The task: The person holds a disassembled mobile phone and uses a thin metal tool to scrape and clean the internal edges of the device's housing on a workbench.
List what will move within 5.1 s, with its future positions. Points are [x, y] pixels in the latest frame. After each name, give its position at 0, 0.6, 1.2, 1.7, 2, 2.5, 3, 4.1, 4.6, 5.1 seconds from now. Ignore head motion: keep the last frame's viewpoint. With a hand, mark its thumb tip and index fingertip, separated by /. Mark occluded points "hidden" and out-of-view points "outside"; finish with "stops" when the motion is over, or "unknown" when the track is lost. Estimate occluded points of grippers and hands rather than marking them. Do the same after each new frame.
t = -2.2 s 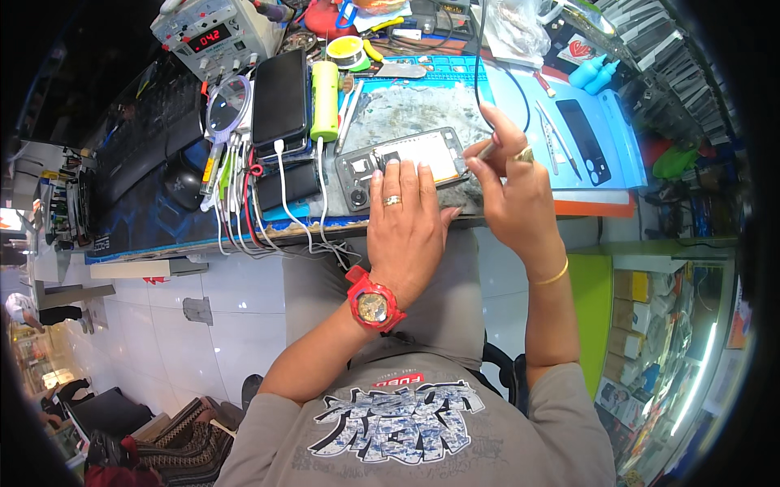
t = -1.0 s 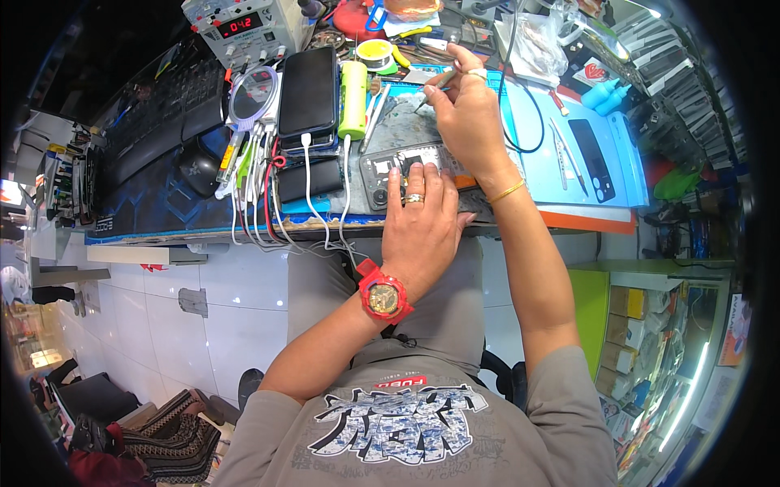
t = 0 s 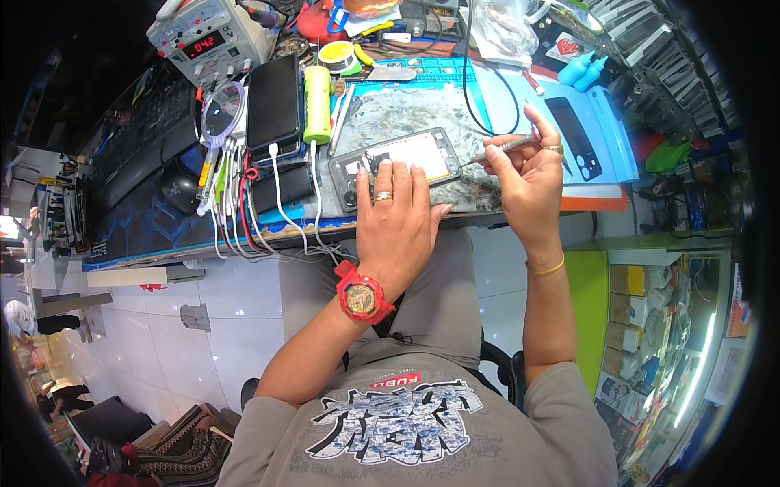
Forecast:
thin metal precision screwdriver: [505, 147] [522, 151] [523, 156] [520, 155] [515, 151] [510, 153] [501, 154] [486, 142] [485, 139] [427, 80]
left hand: [442, 207]/[414, 167] [448, 165]/[441, 165] [436, 167]/[442, 164] [448, 169]/[442, 171] [450, 172]/[435, 176] [447, 181]/[432, 161] [439, 195]/[427, 179] stops
right hand: [492, 148]/[517, 110] [506, 152]/[539, 114] [509, 154]/[548, 115] [501, 155]/[543, 114] [505, 143]/[532, 115] [489, 159]/[517, 113] [478, 161]/[501, 114] [473, 152]/[481, 99] [477, 148]/[484, 97] [416, 87]/[427, 52]

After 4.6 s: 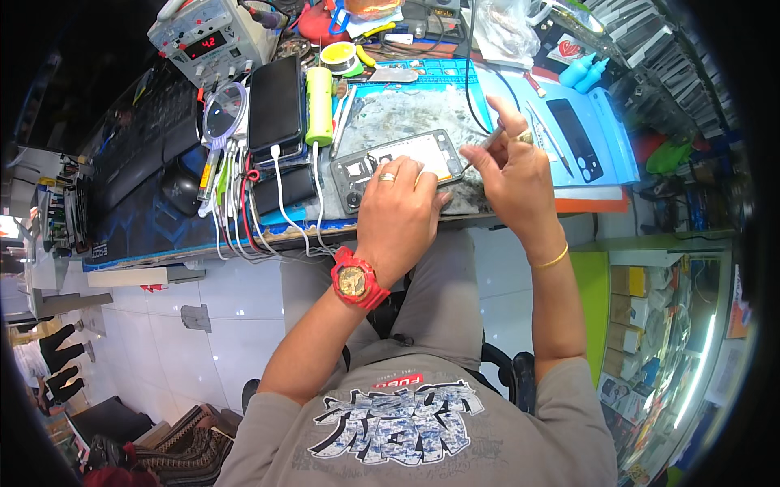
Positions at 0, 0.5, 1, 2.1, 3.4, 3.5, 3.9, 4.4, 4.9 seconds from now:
thin metal precision screwdriver: [489, 141] [430, 81] [419, 76] hidden [459, 103] stops
right hand: [480, 150]/[487, 98] [419, 88]/[431, 53] [405, 81]/[420, 43] unknown

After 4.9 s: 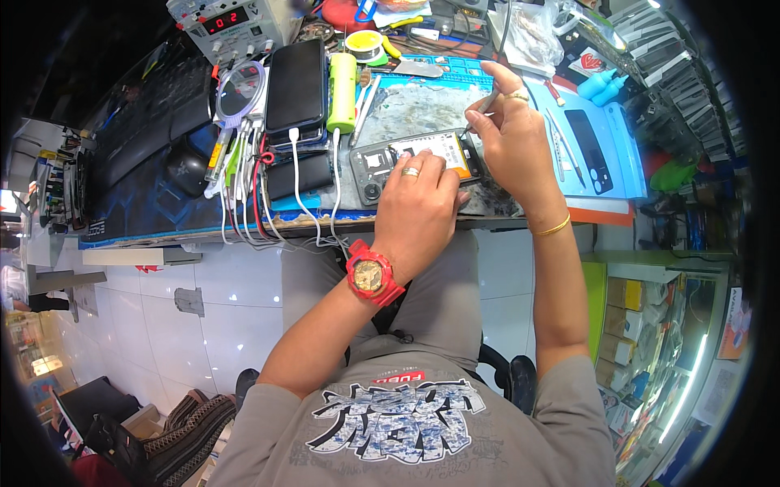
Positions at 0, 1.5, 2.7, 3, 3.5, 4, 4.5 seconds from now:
thin metal precision screwdriver: [487, 106] [513, 118] [508, 127] [510, 128] [506, 128] [490, 117] [488, 118]
left hand: [459, 195]/[450, 180] [459, 197]/[450, 180] [472, 192]/[463, 150] [467, 195]/[459, 157] stops
right hand: [472, 116]/[480, 70] [495, 120]/[521, 82] [492, 129]/[518, 88] [492, 131]/[521, 90] [489, 130]/[516, 90] [476, 126]/[490, 75] [480, 120]/[490, 74]

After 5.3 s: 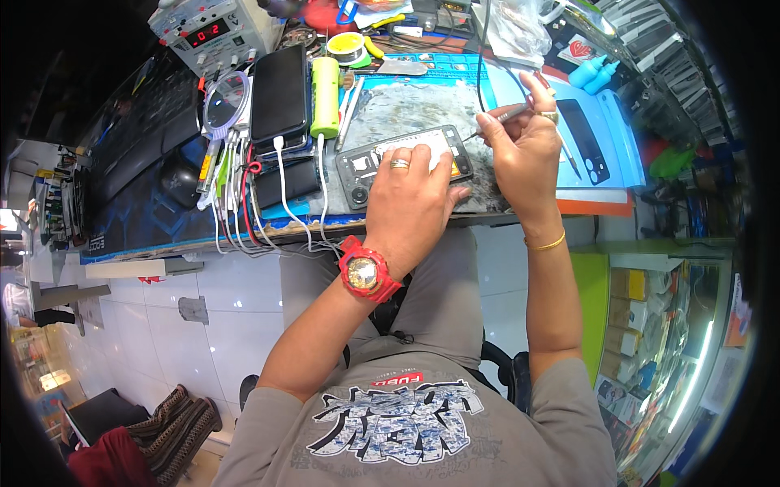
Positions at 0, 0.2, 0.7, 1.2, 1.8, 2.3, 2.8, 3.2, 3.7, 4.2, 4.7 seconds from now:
thin metal precision screwdriver: [505, 117] [498, 118] [499, 120] [507, 127] [507, 127] [507, 129] [504, 129] [487, 124] [486, 126] [481, 118] [414, 72]
right hand: [480, 117]/[510, 76] [477, 119]/[506, 75] [477, 121]/[509, 77] [485, 129]/[519, 85] [483, 130]/[515, 85] [483, 130]/[516, 87] [480, 132]/[508, 86] [475, 128]/[488, 78] [477, 127]/[487, 78] [471, 128]/[477, 77] [398, 82]/[413, 42]

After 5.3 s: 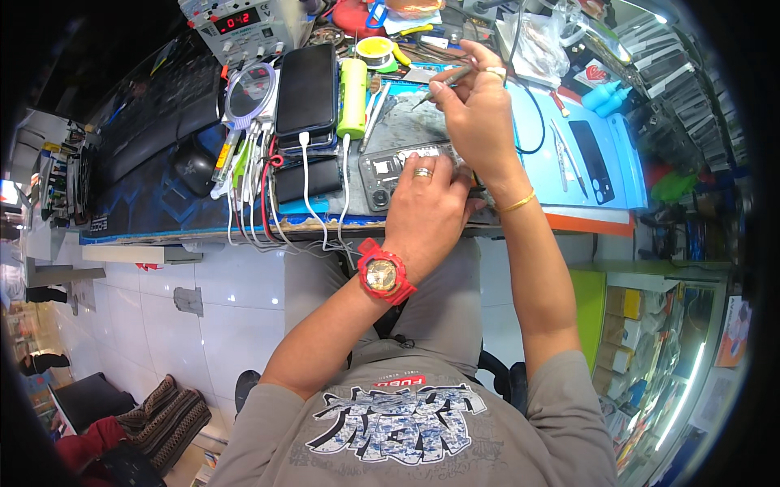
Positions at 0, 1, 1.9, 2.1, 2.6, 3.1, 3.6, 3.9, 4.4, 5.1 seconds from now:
thin metal precision screwdriver: [450, 82] [518, 136] [504, 125] [502, 125] [498, 125] [425, 75] [465, 85] [502, 107] [510, 119] [507, 120]
right hand: [436, 85]/[458, 48] [501, 138]/[522, 100] [491, 128]/[505, 84] [490, 127]/[505, 81] [487, 132]/[495, 87] [414, 85]/[428, 44] [449, 87]/[472, 49] [487, 108]/[511, 72] [498, 120]/[521, 84] [490, 123]/[512, 84]

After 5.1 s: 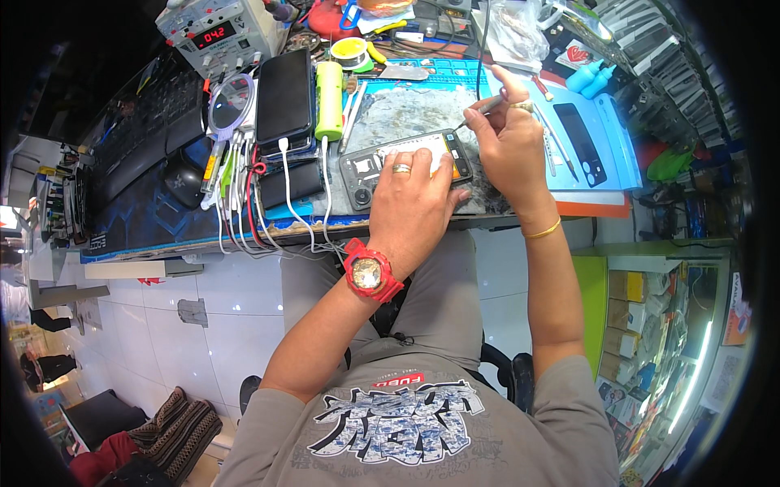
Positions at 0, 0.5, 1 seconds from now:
thin metal precision screwdriver: [486, 108] [477, 105] [465, 99]
left hand: [460, 194]/[448, 158] [458, 193]/[451, 160] [436, 189]/[422, 137]
right hand: [470, 113]/[488, 72] [464, 110]/[472, 64] [457, 106]/[463, 55]

